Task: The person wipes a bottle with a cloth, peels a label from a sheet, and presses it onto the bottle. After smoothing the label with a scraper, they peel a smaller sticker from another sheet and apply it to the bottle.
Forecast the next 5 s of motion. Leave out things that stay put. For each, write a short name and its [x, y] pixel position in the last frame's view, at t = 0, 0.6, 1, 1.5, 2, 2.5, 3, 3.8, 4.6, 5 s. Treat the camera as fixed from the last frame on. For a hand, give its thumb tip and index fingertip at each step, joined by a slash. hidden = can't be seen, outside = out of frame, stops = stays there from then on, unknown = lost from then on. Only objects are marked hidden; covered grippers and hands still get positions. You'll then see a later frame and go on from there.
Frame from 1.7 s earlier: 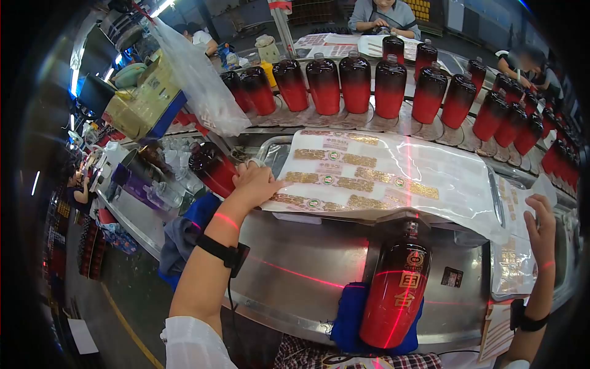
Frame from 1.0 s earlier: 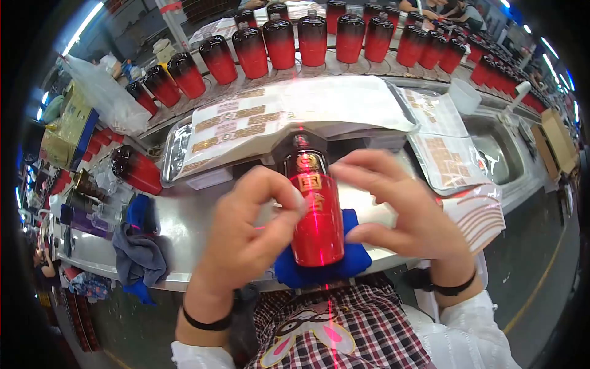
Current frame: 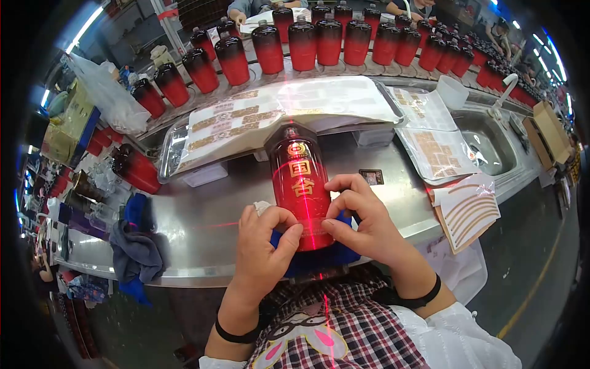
small clear decal with gold text: [312, 228] [306, 215] [303, 214] [306, 209] [309, 227] [312, 233] stops
dark green scraper: hidden hidden hidden hidden hidden [345, 210] [347, 209] [349, 209] [351, 225] [354, 223]
left hand: [297, 228]/[290, 228] [295, 212]/[286, 216] [282, 205]/[272, 190] [290, 203]/[272, 183] [298, 225]/[272, 191] [302, 231]/[273, 192] [295, 231]/[273, 191] [296, 228]/[273, 189] [311, 234]/[272, 189] [309, 235]/[274, 190]
right hand: [327, 226]/[333, 219] [314, 209]/[323, 202] [317, 205]/[326, 196] [319, 207]/[330, 193] [322, 229]/[332, 200] [324, 232]/[334, 204] [329, 222]/[337, 203] [329, 222]/[337, 203] [332, 252]/[320, 229] [334, 250]/[329, 222]

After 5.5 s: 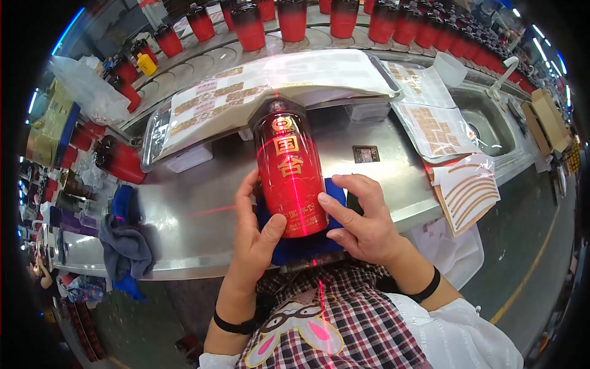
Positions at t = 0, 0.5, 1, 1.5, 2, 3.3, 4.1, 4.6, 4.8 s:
dark green scraper: [353, 202] [346, 209] [346, 210] [346, 209] [347, 209] [352, 203] [340, 207] [356, 206] [306, 238]
left hand: [284, 216]/[257, 170] [286, 212]/[259, 170] [284, 216]/[258, 169] [282, 213]/[258, 169] [287, 216]/[259, 169] [286, 216]/[258, 172] [288, 215]/[259, 172] [285, 248]/[267, 219] [294, 234]/[263, 200]
right hand: [326, 235]/[321, 198] [323, 241]/[314, 208] [322, 241]/[314, 208] [321, 239]/[315, 206] [322, 239]/[315, 207] [353, 196]/[352, 180] [340, 227]/[318, 204] [344, 221]/[343, 193] [326, 246]/[316, 236]

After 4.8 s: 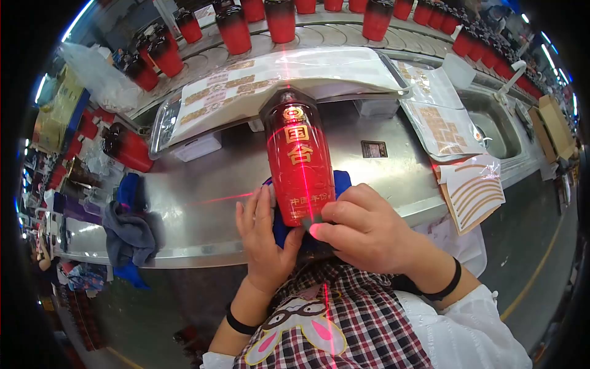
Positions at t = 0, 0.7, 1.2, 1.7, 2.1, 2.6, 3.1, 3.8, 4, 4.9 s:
gold band label with round green emblem: [214, 106] [214, 106] [214, 106] [214, 106] [214, 106] [214, 106] [212, 106] [203, 107] [211, 71] [317, 181]
dark green scraper: [313, 226] [344, 208] [346, 205] [393, 177] hidden hidden hidden hidden hidden hidden
left hand: [302, 223]/[271, 188] [295, 240]/[290, 214] [301, 232]/[294, 203] [179, 161]/[163, 136] [180, 151]/[179, 142] [183, 139]/[168, 146] [180, 116]/[177, 126] [166, 108]/[162, 111] [191, 67]/[186, 79] [252, 170]/[257, 176]
right hand: [333, 236]/[325, 223] [339, 197]/[343, 189] [344, 198]/[347, 189] [397, 164]/[381, 146] [395, 149]/[378, 129] [386, 138]/[372, 126] [380, 132]/[368, 122] [398, 141]/[386, 126] [396, 142]/[384, 123] [335, 180]/[333, 159]

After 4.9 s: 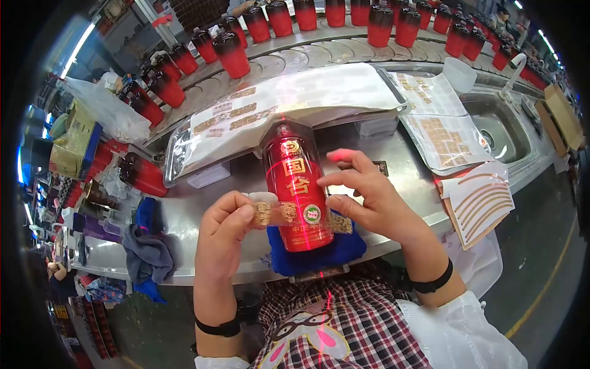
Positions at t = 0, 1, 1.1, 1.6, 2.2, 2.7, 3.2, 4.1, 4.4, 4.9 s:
left hand: [248, 206]/[254, 210] [236, 219]/[246, 218] [238, 217]/[245, 217] [246, 215]/[252, 217] [250, 213]/[256, 216] [252, 210]/[238, 190] [285, 209]/[264, 180] stops
right hand: [326, 209]/[324, 189] [321, 207]/[329, 202] [322, 207]/[329, 202] [322, 205]/[330, 201] [322, 205]/[331, 201] [321, 205]/[330, 201] [321, 205]/[330, 201] [321, 205]/[331, 200] [321, 205]/[331, 201] [340, 204]/[339, 178]

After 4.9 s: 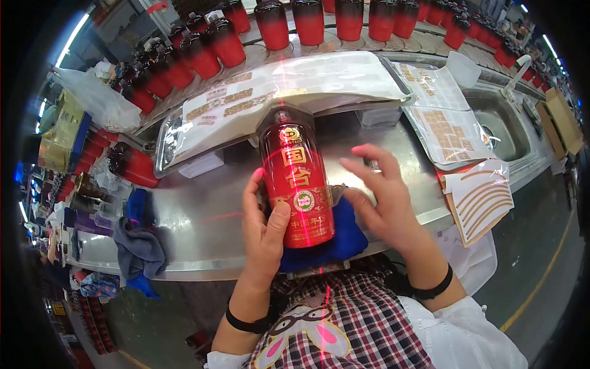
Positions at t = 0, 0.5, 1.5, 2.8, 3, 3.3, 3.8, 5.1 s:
dark green scraper: hidden [347, 197] [333, 198] [364, 195] [329, 204] [355, 206] [344, 202] [339, 248]
left hand: [283, 202]/[263, 171] [278, 202]/[265, 170] [305, 249]/[262, 210] [316, 237]/[281, 191] [313, 239]/[276, 193] [316, 242]/[274, 192] [315, 239]/[281, 191] [306, 241]/[277, 201]
right hand: [343, 197]/[343, 169] [324, 230]/[315, 192] [324, 231]/[309, 196] [344, 204]/[345, 172] [327, 188]/[332, 174] [353, 194]/[352, 178] [345, 221]/[317, 191] [336, 236]/[333, 221]

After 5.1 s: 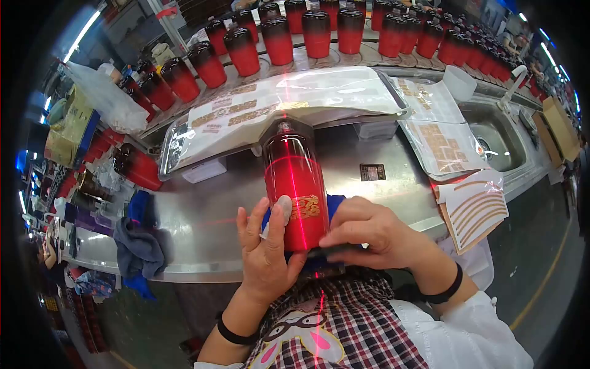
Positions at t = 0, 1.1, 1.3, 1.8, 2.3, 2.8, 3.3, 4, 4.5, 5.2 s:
gold band label with round green emblem: [304, 208] [300, 204] [291, 209] [289, 210] [287, 209] [284, 210] [296, 207] stops
dark green scraper: [334, 250] [370, 213] [374, 206] [324, 206] [315, 211] [317, 213] [314, 231] [318, 235] [344, 206] [337, 209]
left hand: [303, 244]/[277, 204] [310, 239]/[326, 210] [321, 236]/[339, 213] [308, 248]/[262, 200] [305, 245]/[257, 195] [304, 244]/[261, 190] [312, 246]/[260, 190] [315, 245]/[261, 191] [299, 247]/[260, 187] [276, 205]/[264, 176]
right hand: [332, 239]/[329, 224] [361, 219]/[365, 207] [371, 201]/[373, 195] [316, 198]/[319, 186] [323, 238]/[316, 222] [320, 241]/[311, 222] [315, 241]/[310, 222] [316, 253]/[307, 236] [335, 203]/[338, 196] [331, 197]/[336, 194]

